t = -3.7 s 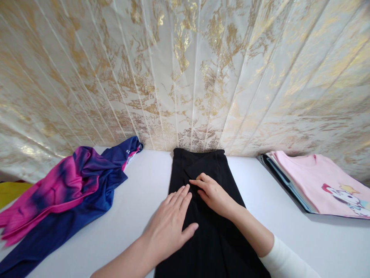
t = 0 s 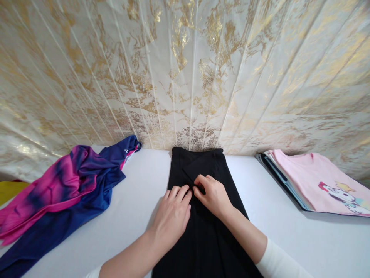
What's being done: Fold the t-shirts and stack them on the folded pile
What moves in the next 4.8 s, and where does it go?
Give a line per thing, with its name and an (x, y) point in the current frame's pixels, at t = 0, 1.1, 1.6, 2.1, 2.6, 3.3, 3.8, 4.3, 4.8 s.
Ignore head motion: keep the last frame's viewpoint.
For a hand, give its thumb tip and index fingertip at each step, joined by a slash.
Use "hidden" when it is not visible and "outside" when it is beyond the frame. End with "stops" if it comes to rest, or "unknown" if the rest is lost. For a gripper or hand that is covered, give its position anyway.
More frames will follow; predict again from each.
left hand: (187, 204)/(194, 193) (192, 207)/(192, 187) (201, 215)/(199, 185) (196, 202)/(197, 184) (199, 215)/(197, 188) (194, 229)/(195, 204) (186, 214)/(192, 216) (200, 217)/(200, 220) (196, 220)/(198, 225)
right hand: (196, 187)/(196, 189) (195, 191)/(192, 185) (205, 183)/(198, 179) (207, 181)/(201, 179) (201, 192)/(201, 187) (231, 187)/(232, 192) (213, 183)/(204, 181) (217, 189)/(204, 189) (220, 189)/(215, 190)

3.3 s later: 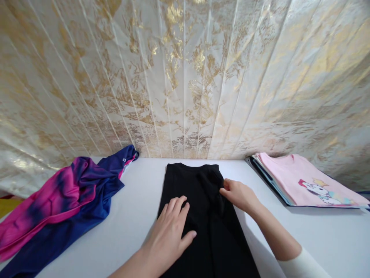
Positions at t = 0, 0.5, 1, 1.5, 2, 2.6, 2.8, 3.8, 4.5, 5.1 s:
black t-shirt: (198, 224) (199, 223) (200, 223) (199, 223) (200, 223) (200, 223) (200, 223) (200, 221) (198, 212) (198, 217)
left hand: (191, 231)/(191, 207) (183, 217)/(189, 218) (197, 219)/(196, 221) (193, 222)/(195, 226) (194, 222)/(198, 228) (196, 228)/(199, 232) (195, 209)/(196, 214) (180, 175)/(184, 169) (181, 163)/(182, 163) (178, 174)/(180, 171)
right hand: (224, 190)/(225, 194) (207, 186)/(199, 185) (211, 192)/(199, 193) (214, 192)/(210, 193) (212, 191)/(208, 194) (217, 188)/(212, 190) (210, 185)/(210, 185) (209, 184)/(210, 185) (209, 163)/(208, 165) (204, 184)/(206, 183)

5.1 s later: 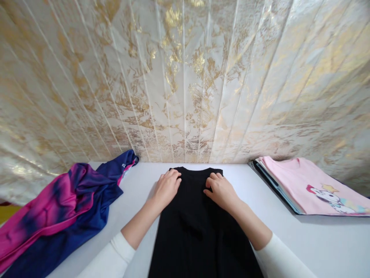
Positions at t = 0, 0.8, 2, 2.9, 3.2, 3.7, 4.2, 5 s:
left hand: (179, 179)/(181, 176) (207, 219)/(202, 217) (203, 248)/(206, 231) (177, 185)/(176, 174) (176, 206)/(190, 195) (181, 228)/(188, 224) (183, 226)/(190, 223) (186, 227)/(199, 218)
right hand: (206, 190)/(209, 189) (210, 188)/(209, 186) (213, 192)/(208, 187) (212, 191)/(207, 186) (212, 190)/(207, 184) (214, 189)/(207, 183) (223, 202)/(207, 198) (217, 195)/(212, 197)

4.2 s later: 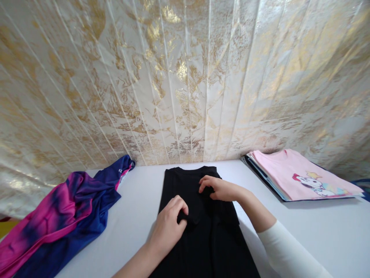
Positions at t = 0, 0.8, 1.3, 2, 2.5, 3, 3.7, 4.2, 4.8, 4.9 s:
left hand: (178, 222)/(184, 218) (181, 222)/(193, 213) (185, 221)/(196, 219) (187, 198)/(188, 204) (193, 200)/(185, 183) (193, 200)/(185, 183) (192, 201)/(182, 180) (192, 201)/(177, 184) (191, 199)/(180, 179) (190, 195)/(181, 178)
right hand: (215, 197)/(200, 195) (210, 191)/(205, 193) (214, 204)/(207, 199) (209, 193)/(204, 193) (214, 188)/(207, 191) (195, 186)/(194, 182) (195, 183)/(197, 183) (180, 177)/(182, 177) (190, 186)/(189, 178) (198, 187)/(194, 181)

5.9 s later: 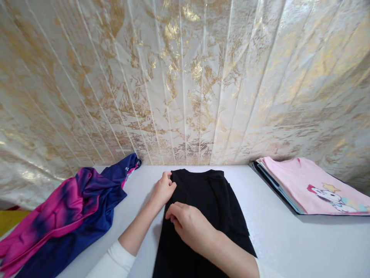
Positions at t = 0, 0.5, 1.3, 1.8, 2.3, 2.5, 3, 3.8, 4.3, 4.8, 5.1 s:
black t-shirt: (203, 227) (203, 227) (203, 229) (203, 230) (203, 231) (203, 232) (204, 237) (204, 238) (203, 238) (203, 236) (203, 233)
left hand: (172, 183)/(172, 176) (173, 183)/(172, 174) (184, 189)/(187, 182) (179, 188)/(186, 183) (180, 190)/(187, 183) (178, 193)/(187, 186) (194, 242)/(196, 240) (182, 252)/(195, 237) (181, 261)/(194, 248) (194, 250)/(199, 239) (201, 211)/(212, 211)
right hand: (177, 221)/(165, 222) (190, 192)/(185, 190) (197, 198)/(189, 188) (191, 201)/(186, 193) (217, 190)/(209, 191) (217, 196)/(206, 197) (218, 202)/(207, 206) (196, 223)/(198, 225) (194, 231)/(189, 225) (215, 195)/(209, 191) (227, 187)/(225, 183)

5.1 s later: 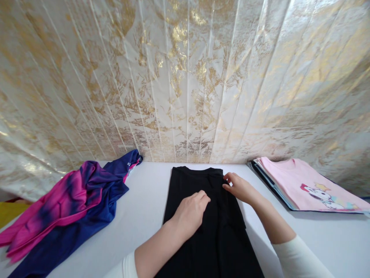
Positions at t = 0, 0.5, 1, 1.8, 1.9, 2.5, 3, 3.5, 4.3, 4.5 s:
left hand: (201, 205)/(212, 205) (218, 225)/(216, 198) (216, 221)/(218, 201) (186, 203)/(193, 182) (185, 203)/(197, 190) (195, 200)/(195, 187) (204, 207)/(190, 179) (204, 211)/(197, 179) (207, 215)/(211, 213) (210, 215)/(211, 213)
right hand: (226, 185)/(224, 180) (226, 177)/(226, 180) (217, 177)/(215, 176) (223, 174)/(218, 168) (225, 174)/(220, 168) (209, 184)/(207, 175) (217, 206)/(210, 203) (216, 221)/(209, 204) (224, 221)/(214, 208) (226, 222)/(215, 210)

